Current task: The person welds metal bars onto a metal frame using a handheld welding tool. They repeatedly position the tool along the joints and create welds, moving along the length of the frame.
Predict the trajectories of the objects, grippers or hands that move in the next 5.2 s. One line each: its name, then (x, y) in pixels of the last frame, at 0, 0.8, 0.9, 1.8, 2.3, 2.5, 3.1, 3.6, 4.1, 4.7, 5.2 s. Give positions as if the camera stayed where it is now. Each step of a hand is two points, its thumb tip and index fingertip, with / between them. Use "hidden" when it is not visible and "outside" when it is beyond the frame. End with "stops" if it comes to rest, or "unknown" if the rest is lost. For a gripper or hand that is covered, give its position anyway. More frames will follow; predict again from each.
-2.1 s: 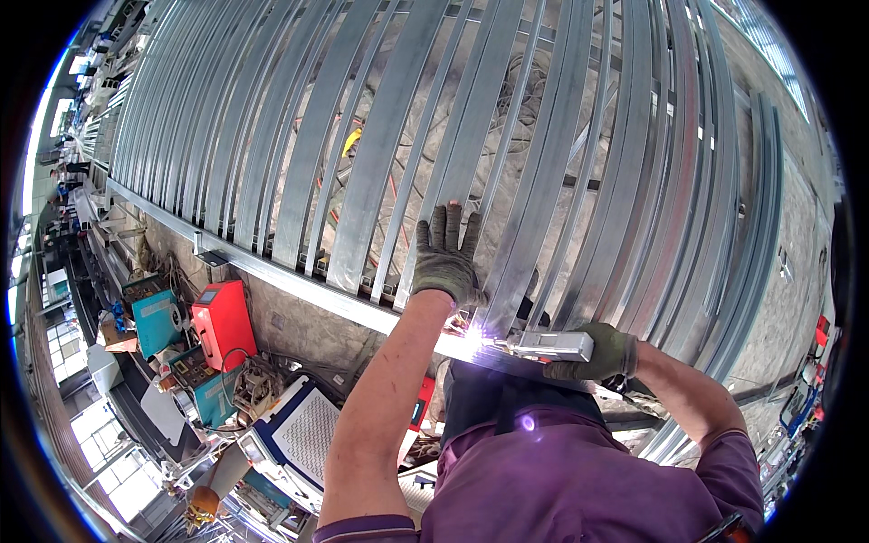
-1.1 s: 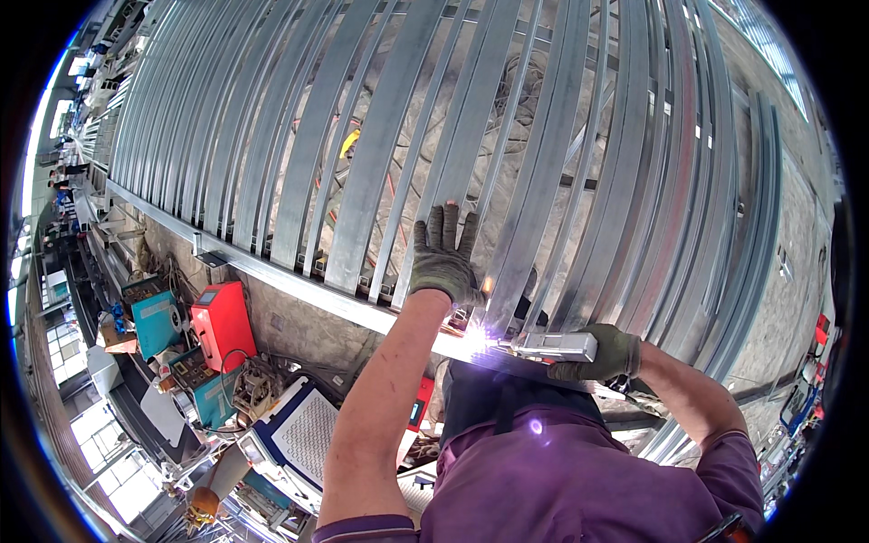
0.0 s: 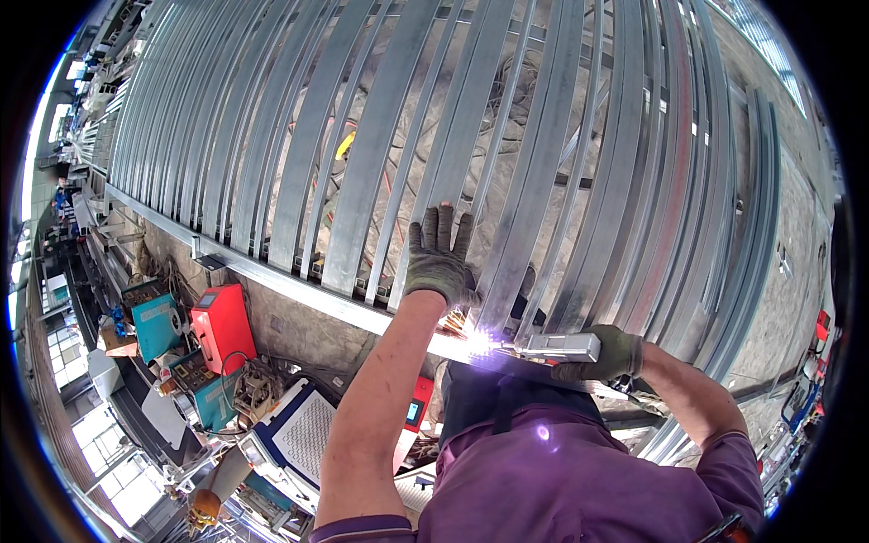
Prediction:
silver handheld welding gun: (562, 348) (565, 348) (565, 348) (573, 350) (575, 357) (583, 362) (523, 350) (516, 343) stops
right hand: (560, 380)/(555, 344) (564, 380)/(564, 356) (564, 381)/(564, 356) (570, 380)/(572, 360) (573, 388)/(578, 367) (574, 392)/(579, 367) (511, 383)/(520, 353) (506, 374)/(517, 355) (508, 373)/(517, 356) stops

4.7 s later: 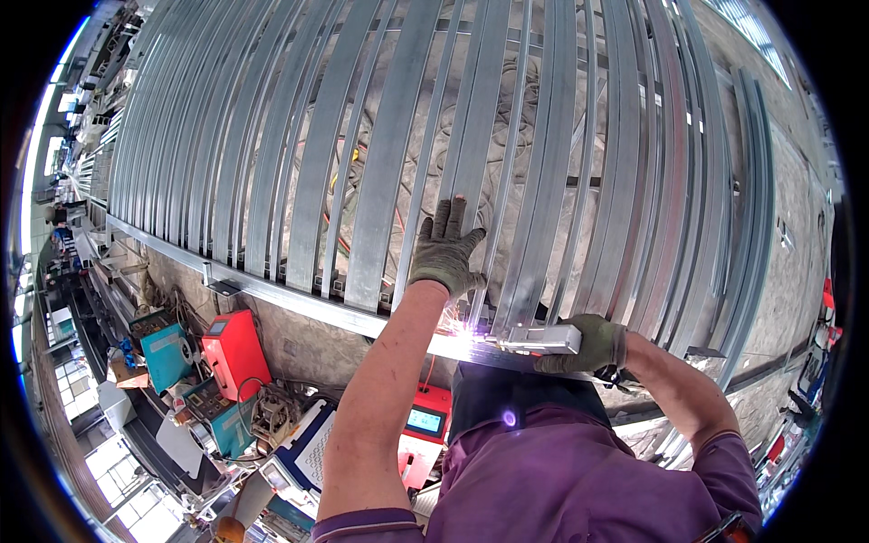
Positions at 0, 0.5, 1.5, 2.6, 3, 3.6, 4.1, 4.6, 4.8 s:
silver handheld welding gun: (545, 339) (547, 339) (576, 355) (494, 327) (496, 327) (497, 328) stops
right hand: (540, 372)/(546, 354) (543, 372)/(550, 355) (567, 389)/(565, 361) (486, 360)/(491, 338) (491, 360)/(498, 338) (492, 363)/(505, 340) stops

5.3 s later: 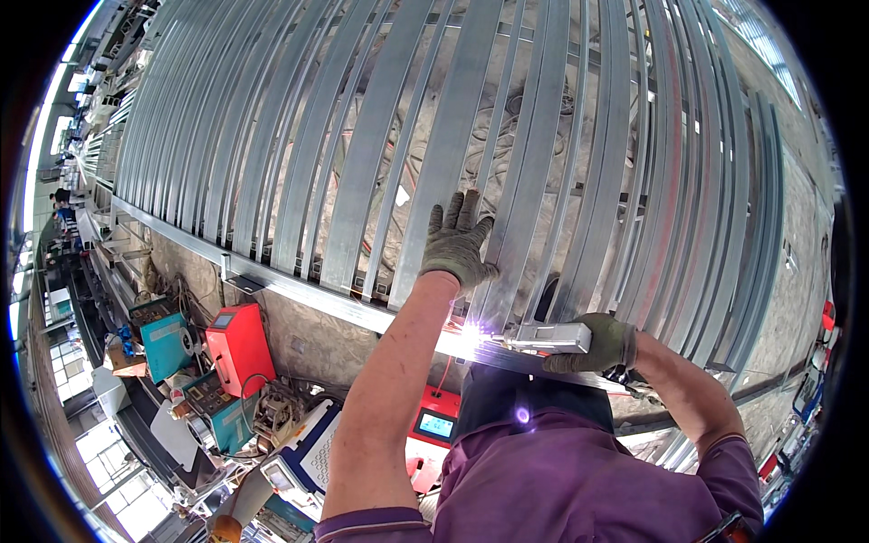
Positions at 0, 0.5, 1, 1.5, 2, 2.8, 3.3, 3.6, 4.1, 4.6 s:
silver handheld welding gun: (553, 337) (557, 338) (559, 338) (562, 338) (565, 339) (569, 340) (572, 340) (573, 340) stops
right hand: (550, 373)/(554, 351) (553, 372)/(559, 352) (555, 374)/(560, 350) (558, 374)/(564, 349) (563, 374)/(568, 351) (567, 375)/(572, 354) (570, 373)/(571, 353) stops

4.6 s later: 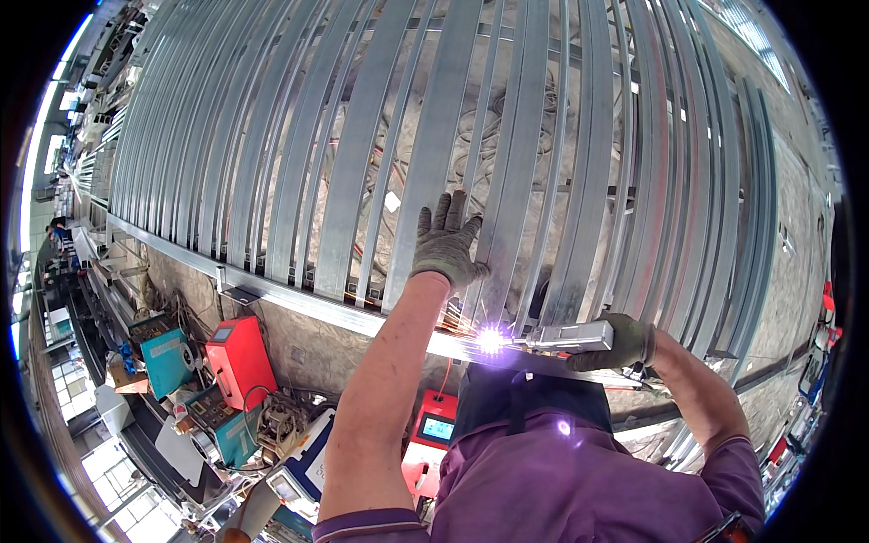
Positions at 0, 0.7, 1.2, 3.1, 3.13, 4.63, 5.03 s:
silver handheld welding gun: (576, 337) (569, 340) (573, 360) (516, 332) (515, 332) (523, 329) (526, 330)
right hand: (574, 371)/(573, 349) (573, 372)/(567, 352) (571, 388)/(570, 365) (508, 364)/(516, 347) (508, 364)/(516, 348) (516, 363)/(526, 346) (520, 365)/(530, 344)

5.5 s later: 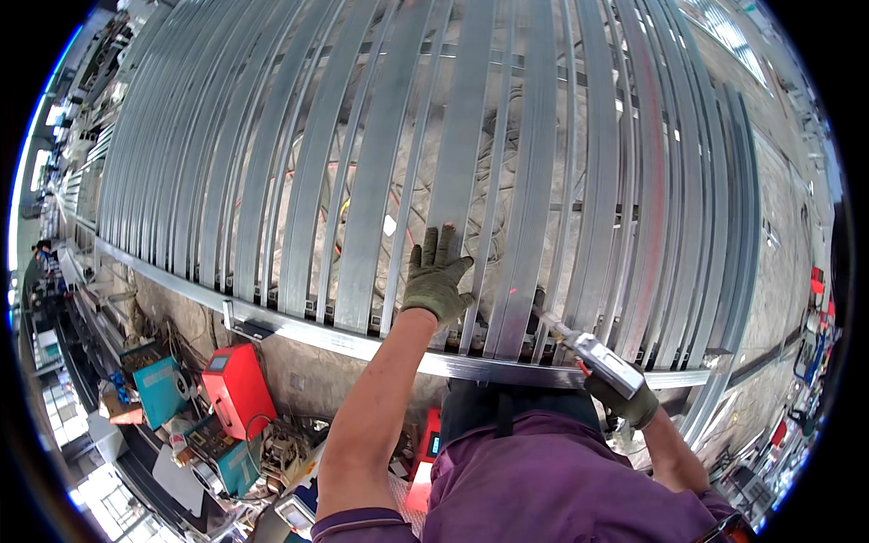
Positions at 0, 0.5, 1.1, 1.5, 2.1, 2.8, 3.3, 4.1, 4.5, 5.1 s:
silver handheld welding gun: (606, 364) (576, 381) (495, 338) (489, 336) (489, 338) (493, 339) (497, 339) (502, 339) (505, 339) (511, 339)
right hand: (588, 391)/(589, 373) (564, 410)/(563, 381) (493, 374)/(487, 347) (487, 371)/(477, 346) (489, 373)/(484, 349) (493, 372)/(493, 348) (497, 372)/(496, 349) (502, 373)/(500, 348) stops

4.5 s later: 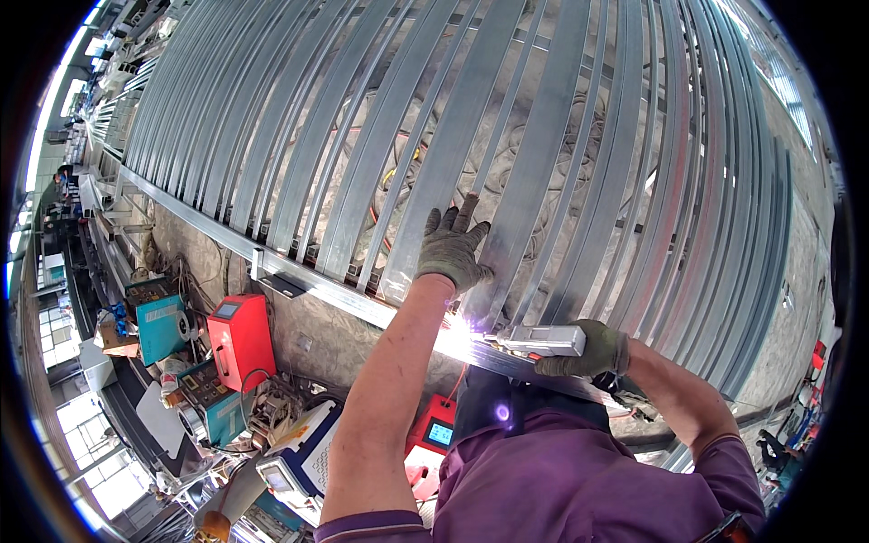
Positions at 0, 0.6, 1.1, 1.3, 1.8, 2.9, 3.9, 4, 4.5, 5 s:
silver handheld welding gun: (547, 341) (552, 342) (555, 343) (557, 343) (559, 345) (566, 346) (574, 352) (579, 353) (533, 337) (524, 327)
right hand: (541, 376)/(539, 348) (545, 376)/(542, 348) (547, 378)/(544, 348) (549, 378)/(545, 348) (551, 379)/(548, 350) (559, 379)/(561, 357) (571, 384)/(570, 363) (574, 385)/(573, 364) (529, 374)/(528, 347) (516, 361)/(514, 337)

